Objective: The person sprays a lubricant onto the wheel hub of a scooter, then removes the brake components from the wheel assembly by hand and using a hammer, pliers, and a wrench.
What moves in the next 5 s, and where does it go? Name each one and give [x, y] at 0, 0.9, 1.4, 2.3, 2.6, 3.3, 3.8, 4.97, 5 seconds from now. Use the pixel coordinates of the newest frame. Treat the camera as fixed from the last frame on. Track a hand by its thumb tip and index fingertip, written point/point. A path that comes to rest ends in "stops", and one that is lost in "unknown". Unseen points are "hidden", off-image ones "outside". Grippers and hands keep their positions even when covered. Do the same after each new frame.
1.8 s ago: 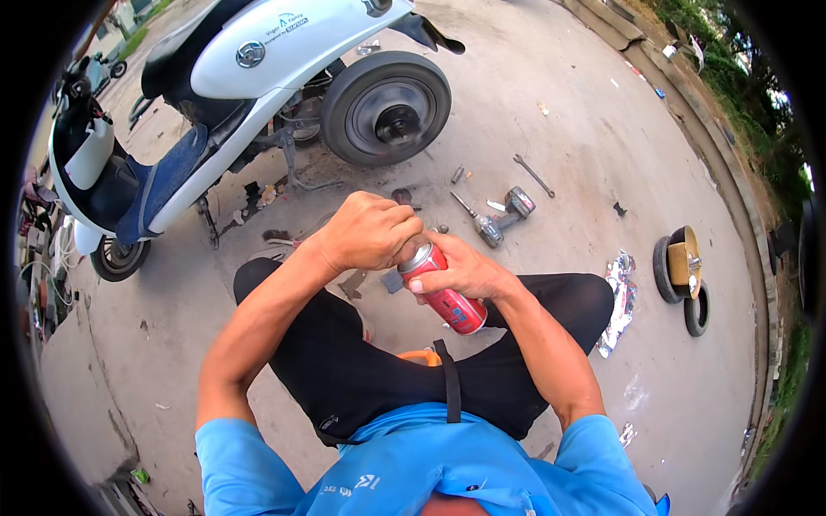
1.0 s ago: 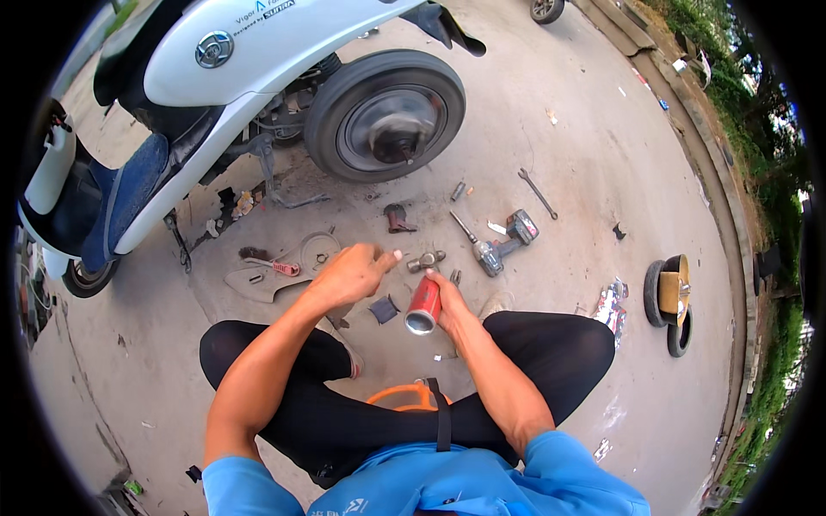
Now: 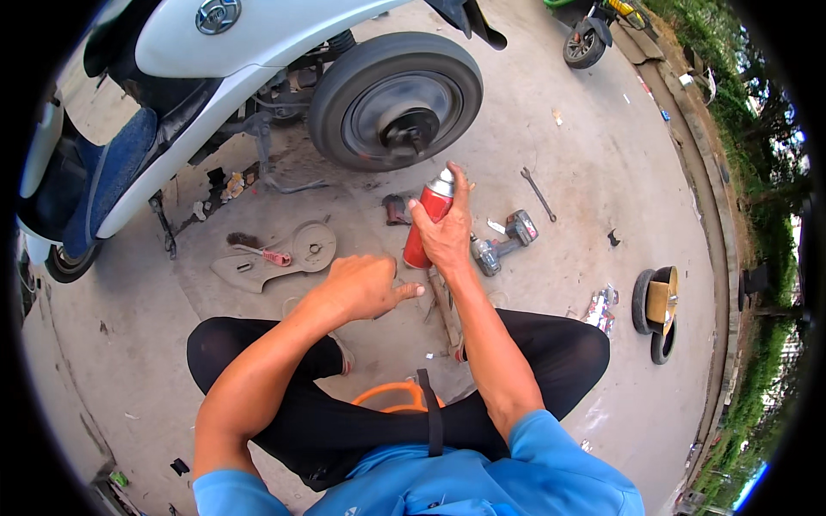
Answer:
red spray can: [429, 219] [426, 189] [428, 198] [424, 193] [423, 191] [424, 189] [421, 188] [416, 268] [416, 271]
left hand: [423, 294]/[383, 283] [412, 313]/[376, 303] [409, 310]/[377, 304] unknown
right hand: [415, 203]/[455, 164] [415, 184]/[436, 147] [417, 186]/[445, 151] unknown

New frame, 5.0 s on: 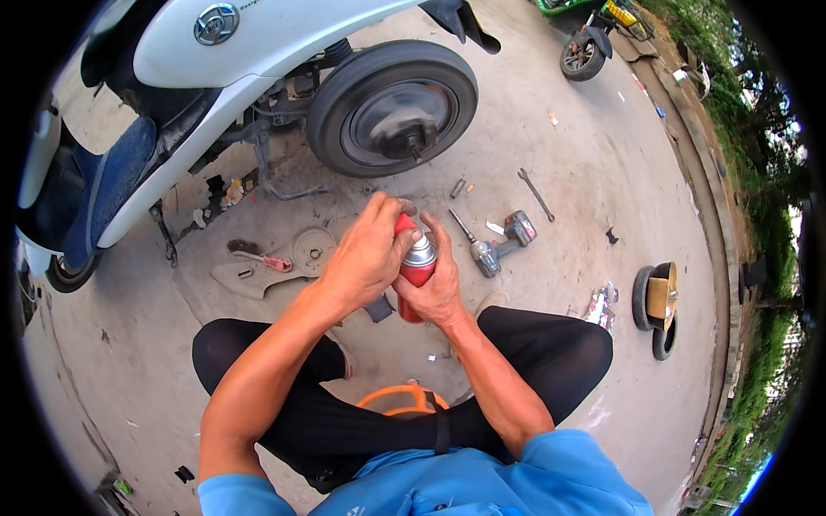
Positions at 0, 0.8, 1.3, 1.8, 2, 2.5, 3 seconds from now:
red spray can: [416, 273] [455, 351] [441, 298] [195, 246] [191, 326] hidden hidden
small red spray can cap: [404, 224] [416, 261] [424, 284] [158, 264] [184, 328] hidden hidden
left hand: [415, 235]/[407, 211] [435, 296]/[429, 286] [434, 325]/[441, 265] [194, 264]/[163, 230] [199, 329]/[176, 317] [223, 375]/[213, 366] [159, 291]/[139, 281]
right hand: [392, 274]/[428, 214] [434, 354]/[415, 265] [420, 344]/[451, 224] [438, 317]/[437, 257] [441, 316]/[439, 261] [436, 313]/[437, 268] [433, 317]/[437, 284]

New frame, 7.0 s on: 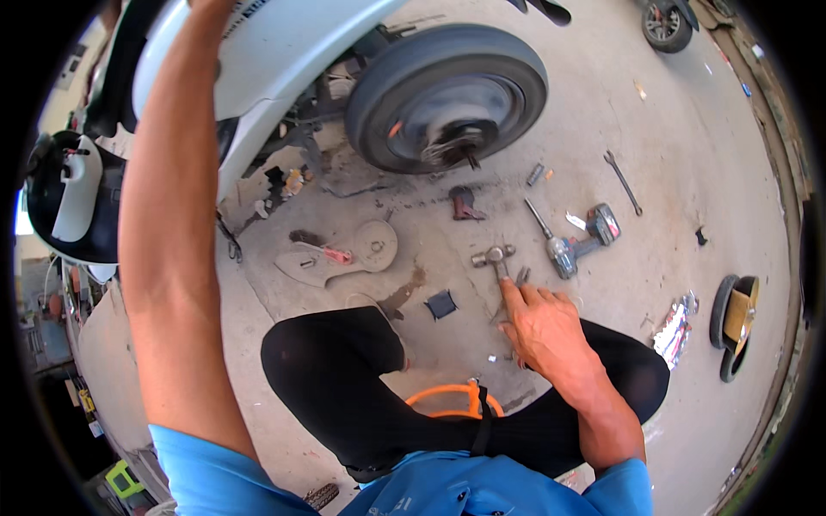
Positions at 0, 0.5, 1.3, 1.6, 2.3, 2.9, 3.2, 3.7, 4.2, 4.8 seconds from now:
white scooter: [232, 116] [193, 125] [195, 113] [186, 113] [184, 109] [250, 85] [250, 94] [254, 87] [181, 116] [183, 114]
right hand: [508, 329]/[511, 281] [525, 329]/[533, 282] [526, 334]/[534, 286] [526, 342]/[536, 292] [532, 336]/[535, 292] [517, 339]/[524, 290] [509, 339]/[515, 292] [519, 337]/[525, 289] unknown

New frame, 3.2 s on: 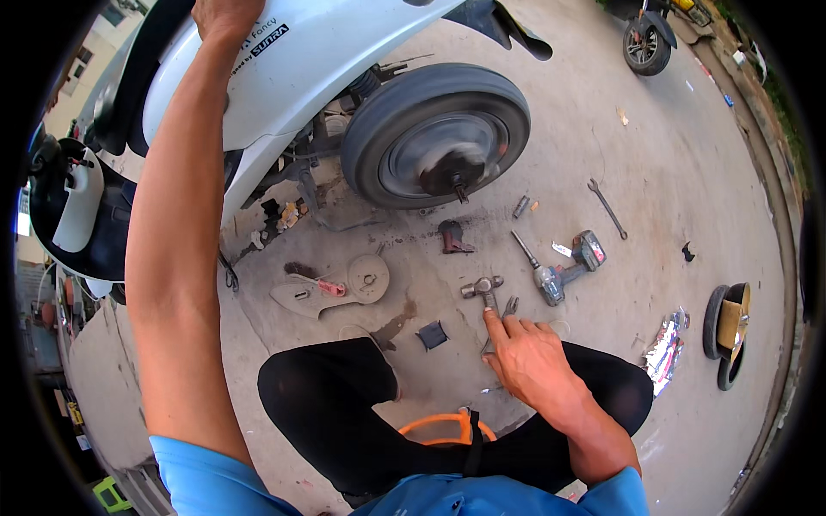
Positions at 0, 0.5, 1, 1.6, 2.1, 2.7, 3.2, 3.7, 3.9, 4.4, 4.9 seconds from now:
white scooter: [239, 135] [242, 129] [173, 155] [177, 152] [239, 143] [230, 154] [236, 163] [193, 183] [197, 195] [228, 204] [228, 204]
left hand: outside outside outside outside outside outside outside outside/[261, 1] [299, 0]/[271, 13] [509, 315]/[511, 291] [529, 352]/[539, 321]

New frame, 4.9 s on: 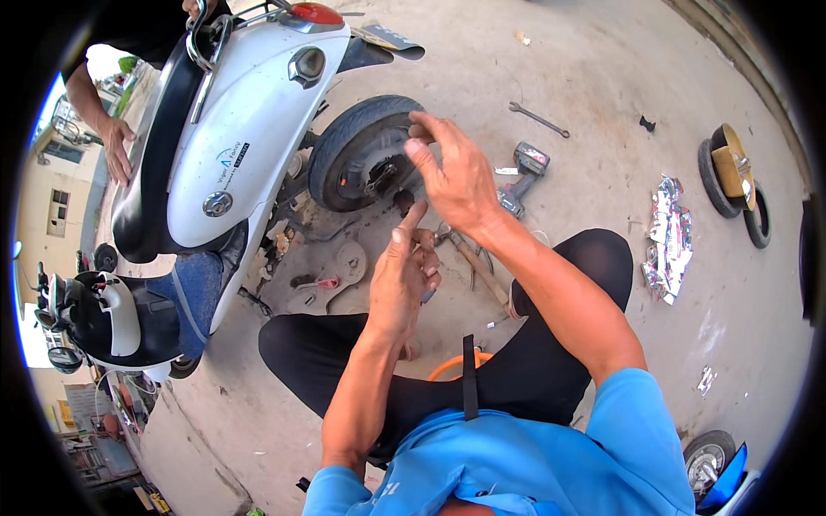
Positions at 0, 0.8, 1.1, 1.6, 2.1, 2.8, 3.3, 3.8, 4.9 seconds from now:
left hand: [394, 224]/[433, 213] outside outside outside/[352, 495] [385, 501]/[373, 469] outside/[382, 494] outside unknown
right hand: [418, 138]/[425, 116] [393, 195]/[394, 159] [393, 197]/[395, 161] [399, 197]/[400, 159] [399, 197]/[398, 157] [399, 199]/[400, 160] [394, 193]/[396, 157] [402, 200]/[404, 156] [489, 203]/[491, 155]

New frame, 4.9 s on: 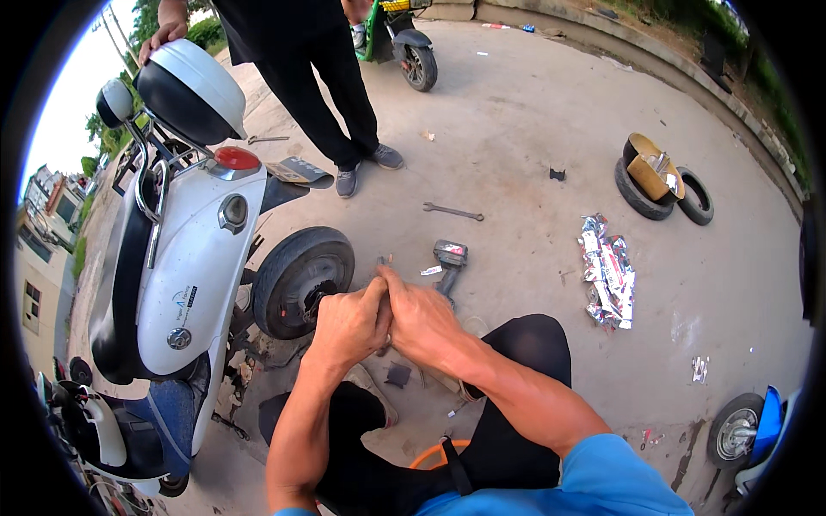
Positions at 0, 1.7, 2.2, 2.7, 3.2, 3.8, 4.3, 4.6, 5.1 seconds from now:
ball-peen hammer with wooden handle: [400, 343] [400, 343] [400, 343] [400, 343] [400, 343] [401, 347] [387, 356] [352, 352] [338, 346]
scooter rear wheel with black tire: [303, 283] [303, 283] [308, 274] [306, 274] [321, 276] [305, 282] [299, 274] [299, 279] [304, 279]
left hand: [385, 302]/[380, 293] [284, 309]/[274, 290] [303, 263]/[282, 239] [292, 264]/[274, 243] [315, 240]/[304, 221] [301, 298]/[272, 269] [281, 280]/[261, 257] [300, 260]/[282, 239] [292, 251]/[289, 235]
right hand: [394, 312]/[386, 270] [379, 296]/[353, 245] [325, 230]/[336, 211] [319, 235]/[330, 215] [341, 229]/[339, 220] [417, 367]/[426, 349] [398, 374]/[404, 370] [374, 377]/[382, 358] [369, 361]/[367, 340]

